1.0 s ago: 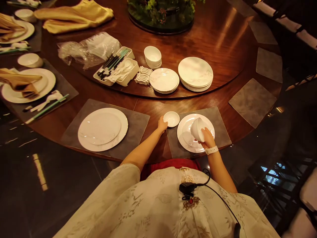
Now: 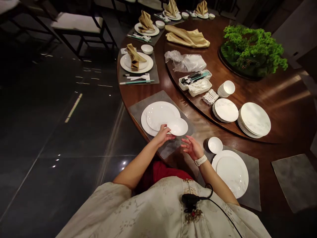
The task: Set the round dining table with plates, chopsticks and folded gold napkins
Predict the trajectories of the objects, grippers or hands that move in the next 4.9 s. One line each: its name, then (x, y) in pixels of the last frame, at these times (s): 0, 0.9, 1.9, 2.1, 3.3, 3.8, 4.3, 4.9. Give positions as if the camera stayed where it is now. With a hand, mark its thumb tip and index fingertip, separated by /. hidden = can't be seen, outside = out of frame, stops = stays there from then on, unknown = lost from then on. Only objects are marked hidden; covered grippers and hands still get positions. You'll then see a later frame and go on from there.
small white bowl: (177, 127) (160, 95) stops
white chopstick rest: hidden hidden (190, 126) (192, 135) (186, 132) stops
white chopstick rest: hidden hidden (190, 133) (194, 143) (206, 152) (203, 153) (218, 176) (256, 170)
left hand: (171, 130)/(169, 125) (151, 95)/(148, 92) (192, 130)/(190, 131) (193, 140)/(191, 140) (186, 132)/(183, 133) (187, 134)/(184, 139) (217, 174)/(215, 168) (216, 182)/(211, 177)
right hand: (187, 138)/(187, 137) (205, 107)/(205, 105) (190, 130)/(193, 131) (194, 138)/(196, 141) (206, 151)/(206, 155) (203, 151)/(203, 153) (220, 172)/(220, 173) (253, 166)/(255, 171)

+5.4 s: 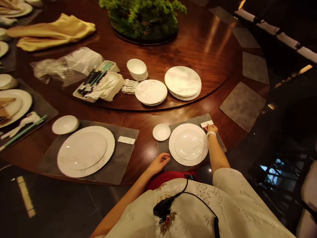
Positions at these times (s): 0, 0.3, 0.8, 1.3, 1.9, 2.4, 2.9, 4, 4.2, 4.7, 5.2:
white ceramic spoon: hidden hidden hidden hidden hidden (122, 151) (129, 159) (123, 146) stops
white ceramic spoon: hidden hidden hidden hidden hidden (125, 150) (132, 161) (137, 167) (138, 167) (164, 156) (209, 130)
left hand: (170, 159)/(169, 156) (157, 158)/(159, 155) (96, 100)/(93, 95) (96, 95)/(102, 96) (70, 79)/(73, 80) (123, 155)/(126, 153) (127, 165)/(128, 165) (125, 151)/(126, 150) (125, 151)/(126, 150) (124, 153)/(120, 151) unknown
right hand: (206, 123)/(209, 125) (209, 124)/(212, 125) (170, 109)/(175, 111) (163, 121)/(170, 123) (144, 129)/(152, 130) (127, 137)/(134, 135) (132, 150)/(140, 146) (134, 173)/(139, 167) (135, 175)/(139, 168) (163, 161)/(166, 156) (210, 136)/(210, 133)

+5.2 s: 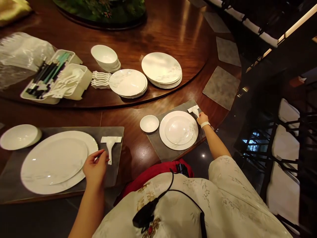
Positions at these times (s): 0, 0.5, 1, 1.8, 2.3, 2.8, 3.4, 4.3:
round wooden turntable: (102, 36) (102, 36) (102, 36) (102, 36) (93, 25) (94, 29) (95, 30) (105, 30)
right hand: (199, 119)/(198, 116) (198, 117)/(198, 115) (196, 104)/(197, 102) (139, 107)/(137, 101) (146, 107)/(146, 100) (152, 107)/(157, 98) (135, 91)/(136, 92) unknown

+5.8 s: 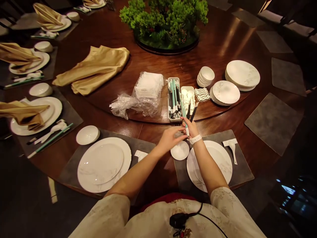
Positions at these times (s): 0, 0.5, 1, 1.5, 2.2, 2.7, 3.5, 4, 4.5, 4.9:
pair of teal chopsticks: hidden hidden hidden hidden (167, 147) (159, 167) (138, 171) (142, 174) (141, 174) (122, 206)
pair of black chopsticks: (193, 115) (208, 118) (209, 119) (209, 121) (177, 139) (170, 149) (160, 176) (165, 174) (162, 177) (161, 175)
pair of teal chopsticks: (185, 117) (197, 119) (198, 120) (200, 123) (172, 141) (169, 151) (163, 169) (167, 169) (164, 171) (159, 179)
pair of black chopsticks: (189, 114) (202, 117) (204, 117) (205, 121) (177, 136) (173, 148) (164, 175) (168, 173) (165, 176) (165, 174)
left hand: (183, 132)/(184, 127) (175, 112)/(176, 109) (179, 112)/(178, 109) (177, 112)/(178, 112) (165, 171)/(169, 167) (164, 181)/(165, 177) (143, 190)/(145, 187) (138, 193)/(139, 187) (137, 194)/(138, 188) (149, 197)/(151, 188)
right hand: (183, 115)/(181, 118) (196, 121)/(193, 122) (198, 121)/(194, 122) (197, 123)/(196, 126) (166, 138)/(168, 142) (160, 158)/(162, 158) (153, 177)/(159, 176) (158, 172)/(162, 173) (155, 176)/(160, 177) (153, 175)/(154, 175)

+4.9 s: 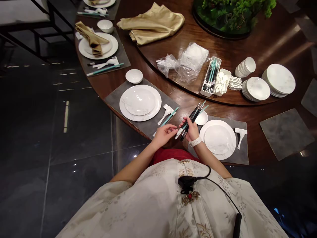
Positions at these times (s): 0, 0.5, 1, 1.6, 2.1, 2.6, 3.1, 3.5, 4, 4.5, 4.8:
pair of black chopsticks: (191, 119) (188, 119) (188, 118) (193, 121) (187, 124) (181, 119) (158, 118) stops
pair of teal chopsticks: (189, 122) (199, 110) (198, 106) (200, 114) (201, 114) (196, 116) (195, 117) (194, 117) (190, 118) (187, 126) (189, 126)
pair of black chopsticks: (194, 120) (192, 118) (192, 118) (203, 119) (203, 117) (199, 119) (200, 119) (198, 118) (195, 118) (195, 123) (198, 129)
left hand: (176, 130)/(176, 129) (185, 134)/(182, 133) (188, 132)/(185, 134) (185, 129)/(185, 129) (180, 131)/(181, 128) (170, 130)/(170, 128) (153, 125)/(153, 124) (151, 124)/(150, 122) (150, 125)/(150, 122) (150, 125)/(149, 122) (174, 121)/(175, 119)
right hand: (187, 115)/(185, 119) (185, 119)/(181, 117) (186, 120)/(179, 117) (192, 118)/(187, 119) (192, 117)/(188, 120) (189, 119)/(186, 115) (189, 120)/(185, 118) (187, 121)/(184, 120) (184, 122)/(180, 121) (184, 132)/(183, 127) (190, 137)/(190, 128)

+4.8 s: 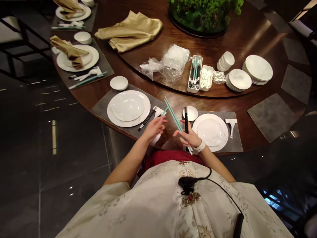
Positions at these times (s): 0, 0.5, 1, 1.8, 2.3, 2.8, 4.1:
pair of teal chopsticks: (176, 121) (203, 127) (225, 127) (234, 128) (233, 132) stops
pair of black chopsticks: (186, 123) (218, 130) (224, 137) (235, 132) (236, 139) (236, 139) (225, 129)
left hand: (162, 119)/(164, 118) (209, 123)/(203, 125) (231, 132)/(226, 131) (208, 144)/(202, 143) (212, 148)/(206, 147) (209, 148)/(203, 147) (206, 146)/(201, 145)
right hand: (178, 131)/(179, 123) (209, 134)/(208, 134) (223, 143)/(222, 141) (233, 138)/(237, 137) (235, 149)/(235, 147) (235, 147)/(236, 147) (228, 135)/(227, 134)

